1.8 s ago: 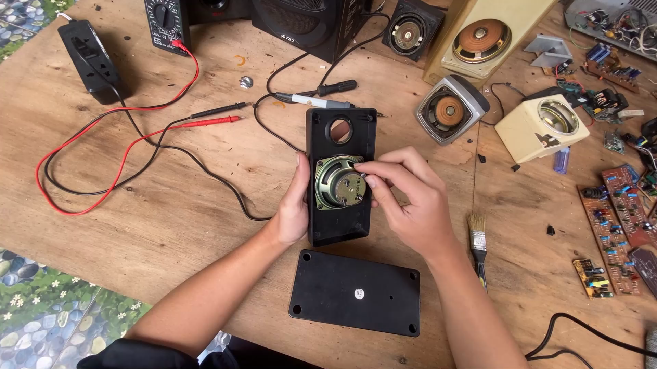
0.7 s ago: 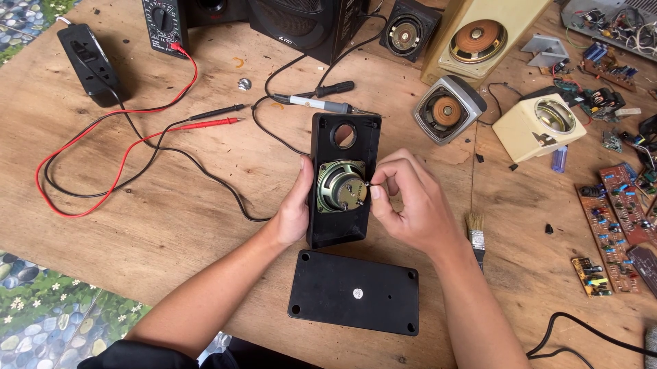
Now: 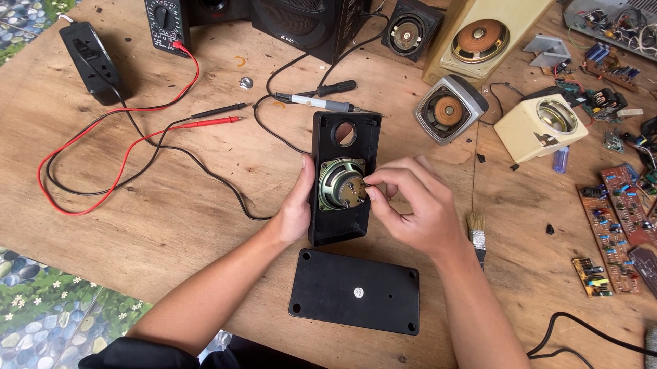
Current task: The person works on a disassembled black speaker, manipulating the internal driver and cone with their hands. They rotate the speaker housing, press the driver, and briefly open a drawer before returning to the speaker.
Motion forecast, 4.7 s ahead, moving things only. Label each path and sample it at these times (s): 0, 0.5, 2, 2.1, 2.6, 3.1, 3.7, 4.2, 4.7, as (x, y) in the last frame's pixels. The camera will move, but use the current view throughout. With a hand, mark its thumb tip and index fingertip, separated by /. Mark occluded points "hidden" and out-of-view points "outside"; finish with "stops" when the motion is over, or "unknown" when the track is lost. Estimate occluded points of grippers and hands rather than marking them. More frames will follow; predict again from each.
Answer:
left hand: (309, 154)/(351, 144) (307, 156)/(351, 144) (310, 155)/(360, 149) (309, 157)/(352, 149) (306, 158)/(340, 147) (313, 157)/(351, 144) (305, 161)/(362, 157) (308, 163)/(364, 159) (308, 158)/(371, 163)
right hand: (370, 184)/(365, 183) (372, 179)/(364, 183) (373, 184)/(364, 172) (367, 186)/(358, 181) (367, 180)/(357, 184) (363, 183)/(353, 184) (374, 176)/(361, 165) (377, 178)/(366, 177) (388, 184)/(393, 188)

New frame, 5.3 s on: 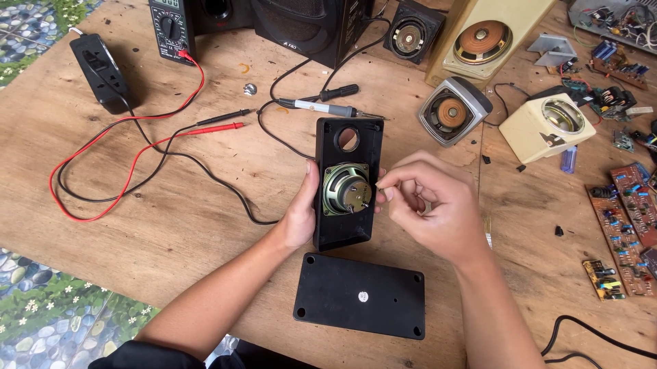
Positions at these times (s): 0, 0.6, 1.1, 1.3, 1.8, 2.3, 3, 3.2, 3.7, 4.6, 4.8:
left hand: (307, 160)/(371, 171) (313, 158)/(357, 149) (311, 163)/(354, 151) (309, 158)/(354, 146) (307, 160)/(353, 146) (297, 160)/(359, 155) (302, 159)/(346, 143) stops
right hand: (391, 187)/(381, 186) (379, 193)/(378, 179) (371, 186)/(373, 176) (370, 186)/(378, 175) (372, 188)/(395, 167) (375, 186)/(385, 164) (361, 201)/(359, 195) (361, 197)/(360, 196) stops

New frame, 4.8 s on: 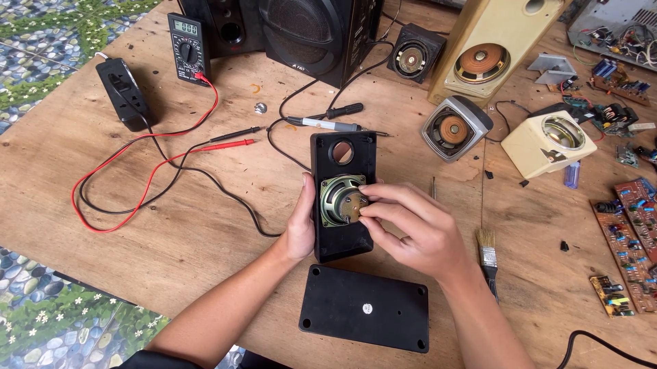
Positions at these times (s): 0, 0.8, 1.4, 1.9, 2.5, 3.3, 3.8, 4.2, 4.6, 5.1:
left hand: (312, 178)/(350, 160) (307, 177)/(359, 167) (300, 173)/(361, 172) (301, 166)/(363, 170) (298, 174)/(372, 176) (304, 177)/(368, 177) (299, 176)/(366, 172) (298, 178)/(360, 170) (299, 179)/(366, 185) (303, 181)/(362, 178)
right hand: (365, 212)/(363, 214) (354, 223)/(379, 192) (350, 214)/(350, 211) (352, 211)/(351, 208) (364, 220)/(397, 195) (332, 227)/(356, 210) (339, 211)/(347, 211) (343, 207)/(346, 210) (347, 210)/(352, 206) (335, 226)/(353, 207)

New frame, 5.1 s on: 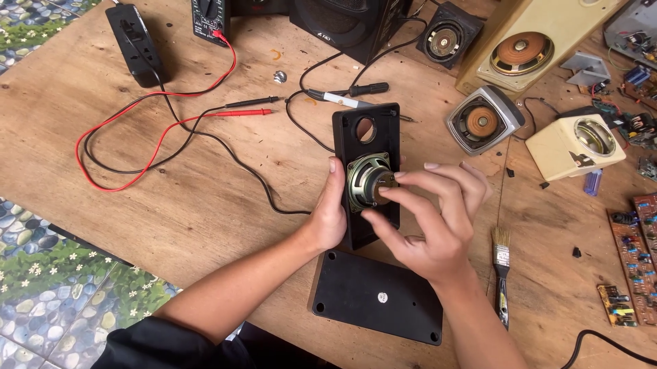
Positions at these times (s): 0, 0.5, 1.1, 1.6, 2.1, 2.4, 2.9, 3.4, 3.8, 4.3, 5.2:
left hand: (330, 159)/(392, 162) (332, 160)/(394, 161) (335, 159)/(386, 146) (337, 158)/(381, 139) (337, 158)/(384, 145) (332, 157)/(399, 163) (331, 159)/(395, 166) (331, 157)/(398, 160) (324, 154)/(383, 146) (324, 158)/(385, 144) (343, 157)/(388, 148)
right hand: (363, 211)/(385, 192) (373, 209)/(381, 199) (371, 205)/(384, 201) (386, 194)/(389, 195) (391, 195)/(398, 198) (399, 212)/(401, 203) (360, 217)/(381, 201) (379, 211)/(396, 190) (397, 193)/(397, 185) (397, 194)/(397, 195) (398, 193)/(395, 199)

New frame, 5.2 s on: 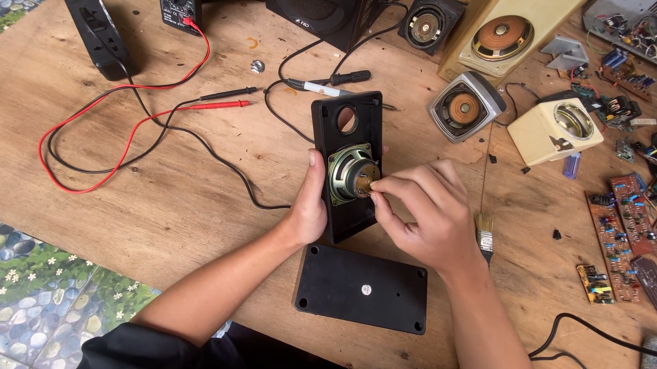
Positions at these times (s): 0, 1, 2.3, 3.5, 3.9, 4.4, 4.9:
black speaker front panel with driver: (349, 168) (361, 181) (363, 189) (365, 185) (364, 183) (360, 181) (356, 170)
left hand: (321, 148)/(368, 137) (318, 159)/(376, 152) (331, 160)/(380, 162) (347, 156)/(393, 158) (343, 150)/(385, 149) (331, 147)/(381, 150) (319, 141)/(389, 148)
right hand: (378, 184)/(375, 189) (400, 170)/(385, 165) (401, 187)/(400, 190) (399, 182)/(393, 187) (398, 185)/(396, 188) (403, 182)/(391, 182) (600, 159)/(568, 150)

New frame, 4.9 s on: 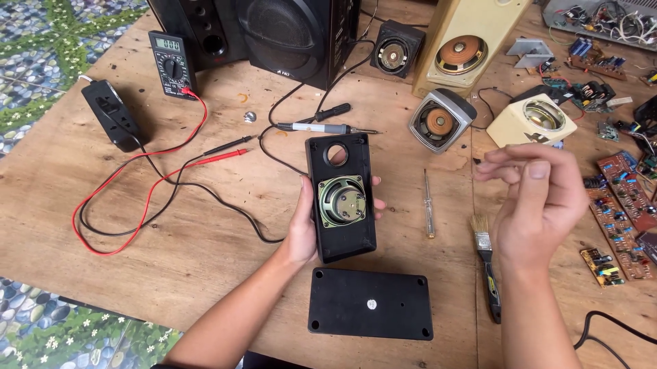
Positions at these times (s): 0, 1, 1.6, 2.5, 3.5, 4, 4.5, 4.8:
black speaker front panel with driver: (342, 198) (364, 167) (366, 172) (363, 172) (364, 170) (433, 176) (498, 206) (498, 212)
left hand: (305, 179)/(368, 174) (385, 179)/(376, 131) (388, 183)/(366, 140) (380, 176)/(359, 142) (369, 199)/(355, 132) (401, 173)/(427, 190) (469, 201)/(504, 156) (471, 212)/(487, 197)
right hand: (538, 158)/(515, 153) (473, 241)/(481, 218) (467, 230)/(478, 214) (467, 230)/(480, 213) (464, 234)/(476, 214) (459, 239)/(479, 207) (484, 236)/(490, 205) (500, 240)/(499, 210)

